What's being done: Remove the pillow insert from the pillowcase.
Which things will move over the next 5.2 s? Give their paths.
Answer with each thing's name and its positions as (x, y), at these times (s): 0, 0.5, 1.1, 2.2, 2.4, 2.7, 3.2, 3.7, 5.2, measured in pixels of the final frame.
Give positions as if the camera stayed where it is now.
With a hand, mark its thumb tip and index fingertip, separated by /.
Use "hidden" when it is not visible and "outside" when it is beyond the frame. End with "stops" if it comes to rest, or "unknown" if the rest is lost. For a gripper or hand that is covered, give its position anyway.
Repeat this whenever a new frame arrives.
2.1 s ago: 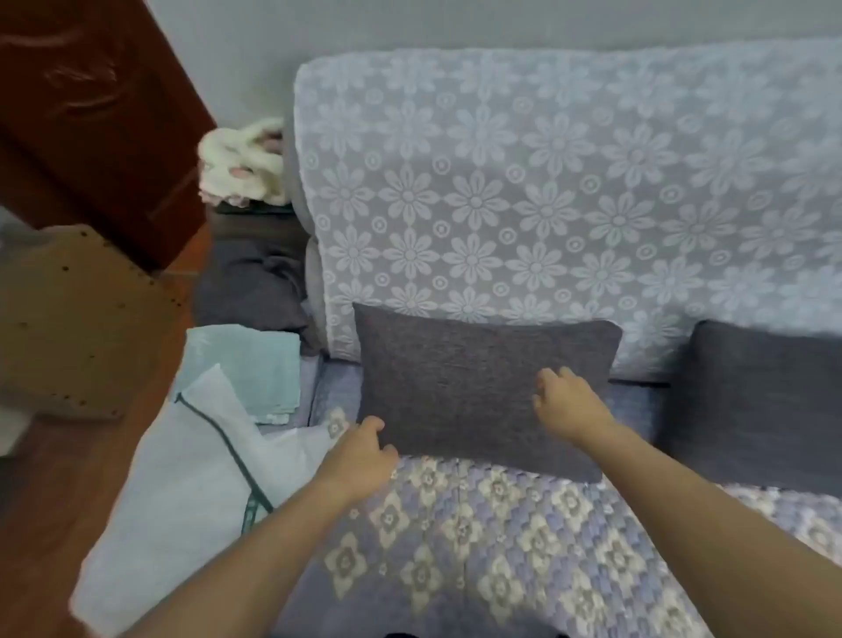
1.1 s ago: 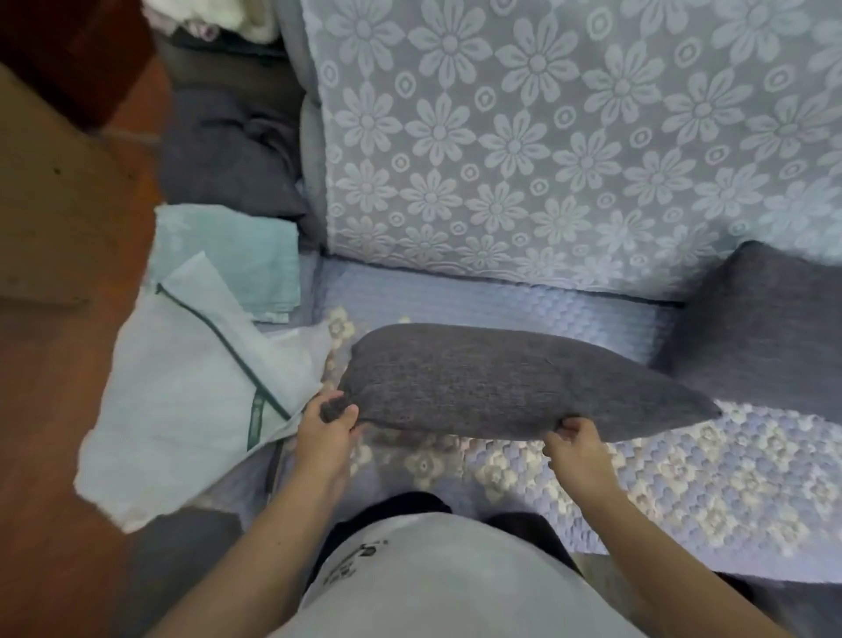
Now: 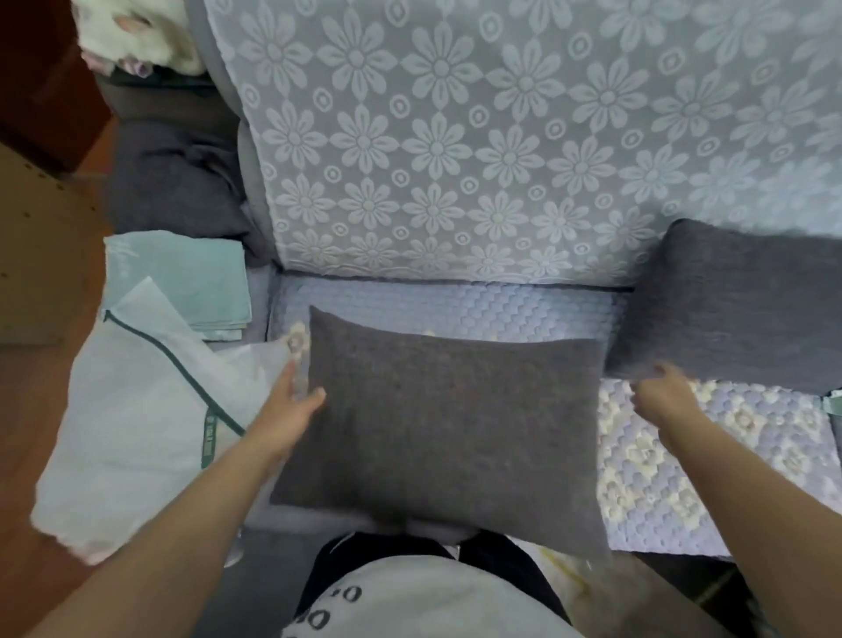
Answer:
dark gray pillowcase: (450, 431) (451, 429) (459, 413) (482, 507) (492, 523) (491, 539) (479, 554) (480, 479) (483, 497)
left hand: (322, 387)/(299, 357) (337, 495)/(322, 476) (427, 506)/(421, 442) (543, 502)/(544, 483) (527, 481)/(519, 480) (509, 489)/(505, 507) (506, 490)/(492, 539) (439, 434)/(420, 475) (334, 436)/(331, 473)
right hand: (627, 388)/(644, 365) (554, 488)/(576, 505) (564, 426)/(558, 439) (553, 476)/(552, 472) (536, 484)/(540, 486) (529, 508)/(517, 491) (523, 517)/(505, 495) (624, 449)/(607, 450) (515, 507)/(505, 485)

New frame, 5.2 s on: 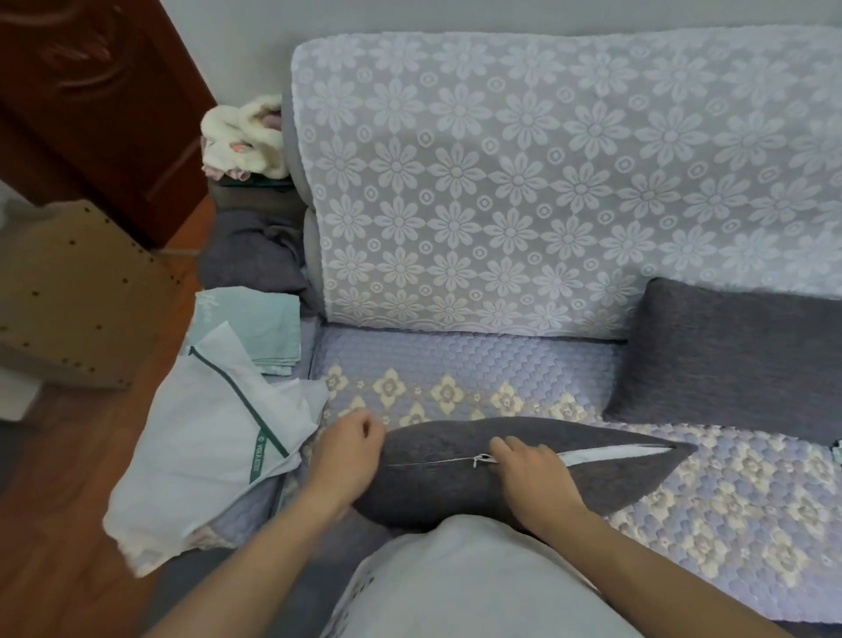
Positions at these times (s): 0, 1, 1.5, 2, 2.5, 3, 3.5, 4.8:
dark gray pillowcase: (487, 480) (490, 467) (490, 460) (486, 447) (489, 441) (483, 437) (477, 443) (501, 470)
white pillow insert with red piping: (605, 455) (579, 504) (553, 507) (528, 489) (519, 474) (512, 464) (489, 479) (476, 433)
left hand: (373, 419)/(370, 444) (443, 495)/(438, 512) (405, 486)/(409, 501) (347, 468)/(348, 485) (382, 468)/(382, 478) (362, 477)/(364, 490) (302, 487)/(304, 499) (324, 476)/(335, 454)
right hand: (516, 501)/(506, 475) (448, 508)/(440, 507) (446, 486)/(444, 496) (448, 461)/(441, 482) (406, 481)/(394, 480) (400, 488)/(380, 485) (373, 471)/(362, 503) (406, 449)/(409, 456)

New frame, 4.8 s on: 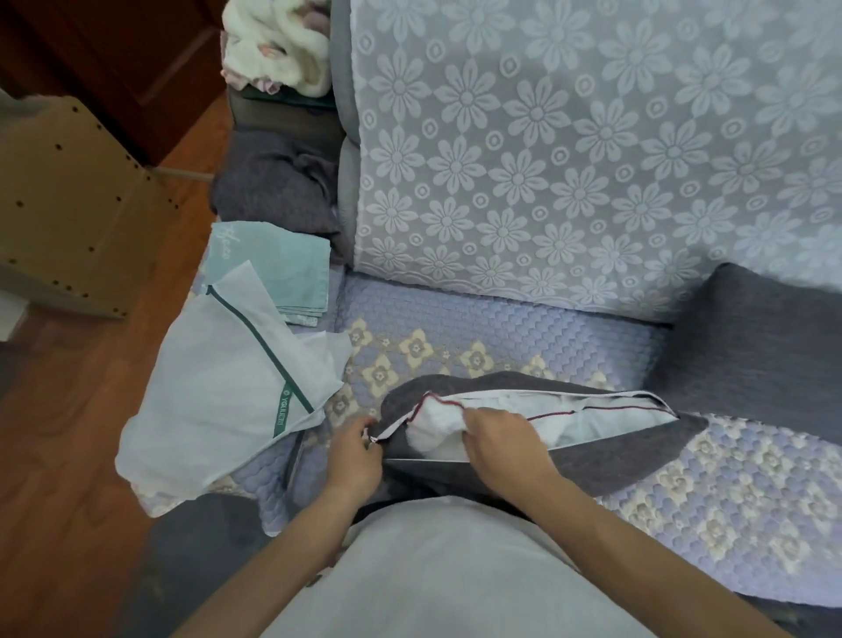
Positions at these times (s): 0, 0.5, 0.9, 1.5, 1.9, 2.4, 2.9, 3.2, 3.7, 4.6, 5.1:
dark gray pillowcase: (572, 460) (504, 475) (511, 467) (519, 455) (436, 437) (526, 469) (459, 453) (449, 429) (416, 421) (441, 418) (346, 416)
white pillow insert with red piping: (546, 418) (509, 414) (533, 433) (538, 436) (518, 428) (666, 446) (645, 418) (631, 366) (600, 406) (576, 492) (557, 369)
left hand: (370, 445)/(380, 421) (470, 369)/(453, 338) (483, 368)/(475, 374) (475, 383)/(473, 369) (425, 356)/(433, 357) (520, 422)/(526, 407) (442, 393)/(428, 377) (421, 346)/(429, 364) (390, 376)/(382, 384) (420, 405)/(419, 407) (335, 415)/(351, 407)
right hand: (470, 429)/(474, 436) (542, 428)/(572, 446) (585, 447)/(610, 439) (600, 437)/(596, 420) (629, 462)/(629, 447) (603, 483)/(604, 443) (761, 389)/(776, 395) (810, 325)/(837, 332) (780, 366)/(783, 364) (597, 511)/(587, 501) (601, 330)/(596, 323)

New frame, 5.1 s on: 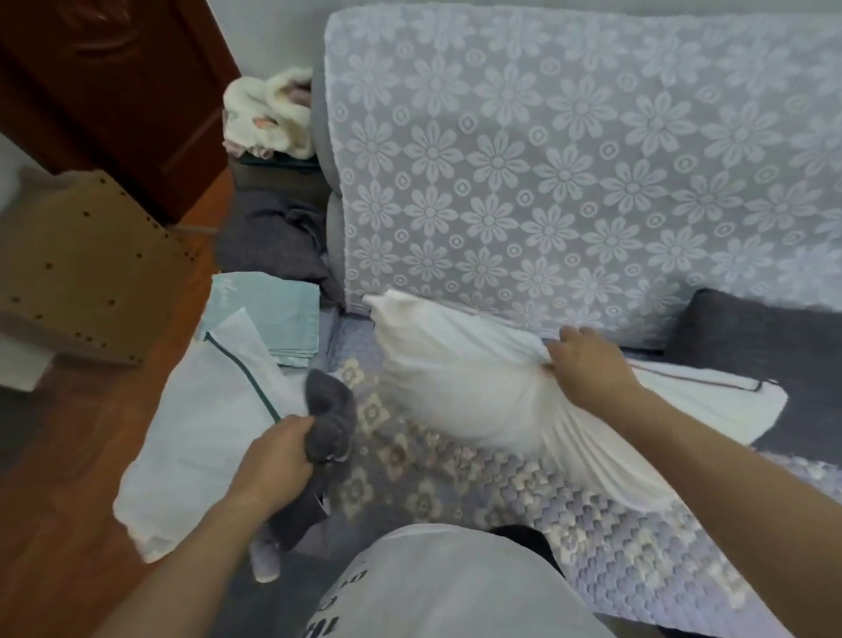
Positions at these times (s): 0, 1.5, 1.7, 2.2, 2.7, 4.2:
dark gray pillowcase: (316, 454) outside outside outside stops
white pillow insert with red piping: (553, 401) (454, 334) (454, 334) (454, 334) (454, 334) (507, 337)
dark gray pillowcase: (770, 355) (770, 355) (770, 355) (770, 355) (794, 382) (773, 584)
left hand: (305, 453)/(321, 445) (767, 532)/(782, 506) (806, 524)/(802, 508) (770, 426)/(760, 417) (766, 323)/(764, 281) (552, 390)/(550, 394)
right hand: (564, 361)/(560, 354) outside outside outside outside (710, 469)/(717, 481)

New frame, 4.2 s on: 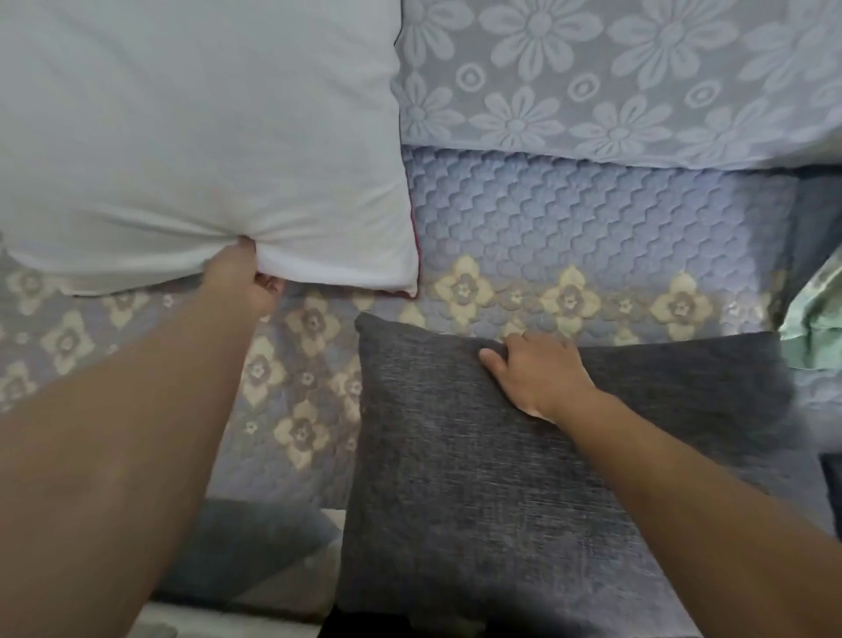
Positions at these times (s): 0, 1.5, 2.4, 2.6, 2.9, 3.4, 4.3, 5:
dark gray pillowcase: (566, 480) (422, 359) hidden hidden hidden hidden hidden outside
left hand: (255, 229)/(262, 236) outside unknown
right hand: (485, 345)/(508, 358) (719, 554)/(759, 458) unknown

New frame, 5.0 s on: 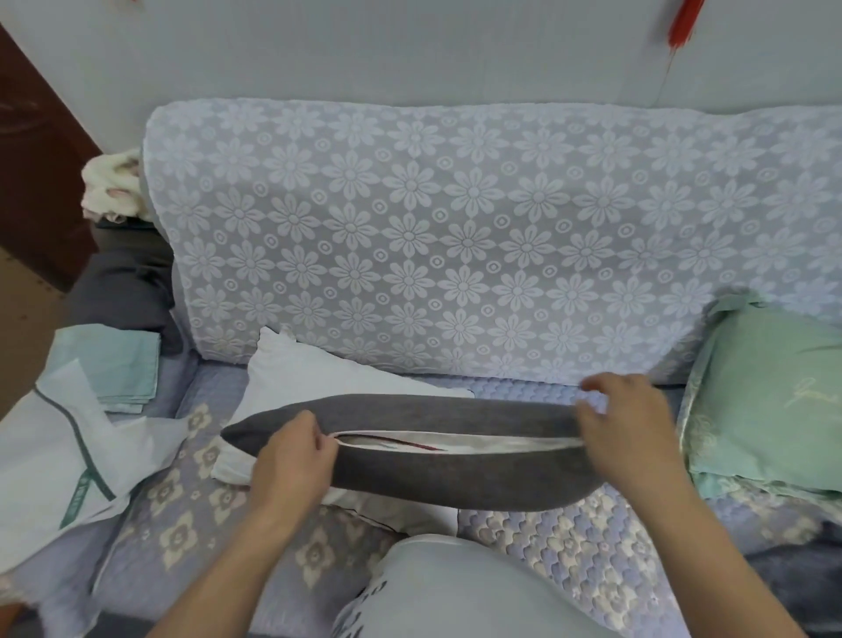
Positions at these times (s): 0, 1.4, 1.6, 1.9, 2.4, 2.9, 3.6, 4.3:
dark gray pillowcase: (434, 467) (417, 405) (425, 400) (487, 470) (479, 444) (457, 499) (448, 517) (472, 540)
white pillow insert with red piping: (447, 443) (471, 516) (470, 499) (447, 473) (436, 449) (518, 478) (508, 476) (535, 464)
left hand: (325, 432)/(317, 446) (381, 450)/(368, 399) (373, 439)/(375, 401) (401, 417)/(401, 404) (412, 415)/(406, 428) (416, 389)/(414, 397) (419, 420)/(424, 398) (383, 465)/(406, 457)
right hand: (584, 397)/(578, 382) (477, 421)/(476, 438) (496, 400)/(498, 413) (461, 424)/(456, 448) (441, 465)/(447, 455) (562, 454)/(522, 427) (551, 433)/(525, 420) (680, 436)/(671, 419)

